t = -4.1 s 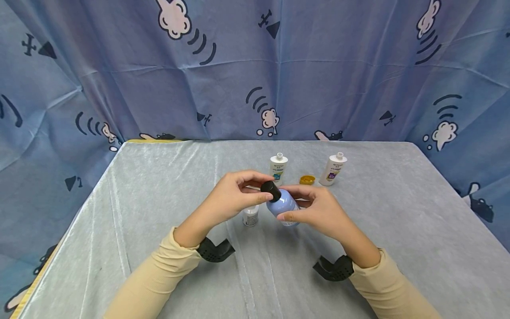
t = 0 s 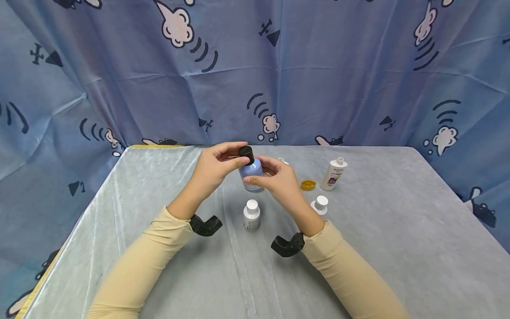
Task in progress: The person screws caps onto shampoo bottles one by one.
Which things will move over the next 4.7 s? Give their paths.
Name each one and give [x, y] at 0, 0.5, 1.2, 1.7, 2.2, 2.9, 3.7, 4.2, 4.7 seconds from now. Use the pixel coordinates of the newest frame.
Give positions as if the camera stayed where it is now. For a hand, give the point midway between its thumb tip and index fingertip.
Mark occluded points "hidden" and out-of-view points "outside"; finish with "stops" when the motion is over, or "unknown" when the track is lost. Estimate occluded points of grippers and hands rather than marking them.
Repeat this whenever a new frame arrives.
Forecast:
light blue shampoo bottle: [252, 174] [235, 171] [229, 178] [227, 182] stops
black screw cap: [246, 155] [231, 154] [227, 163] stops
white shampoo bottle with teal label: [283, 161] [283, 161] [283, 161] [283, 161] [283, 161] [283, 161] [283, 161] [283, 161] [279, 176]
left hand: [257, 152] [242, 151] [238, 161] [237, 165] [238, 165] [252, 158] [273, 177] [273, 182] [271, 187]
right hand: [258, 166] [241, 166] [236, 174] [235, 177] [237, 175] [271, 148] [292, 156] [290, 165] [285, 172]

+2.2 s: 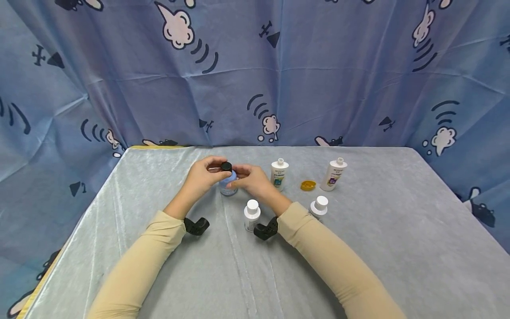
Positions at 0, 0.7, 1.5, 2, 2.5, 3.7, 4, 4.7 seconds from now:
white shampoo bottle with teal label: [279, 175] [279, 175] [279, 175] [279, 175] [280, 175] [280, 171] [281, 170] [295, 178]
translucent yellow cap: [257, 188] [257, 188] [257, 188] [257, 188] [258, 187] [261, 183] [256, 177] [259, 176]
left hand: [238, 165] [252, 158] [273, 177] [273, 183] [271, 188] [273, 184] [270, 177] [270, 178]
right hand: [238, 176] [271, 148] [292, 157] [290, 166] [285, 172] [282, 172] [282, 170] [294, 178]

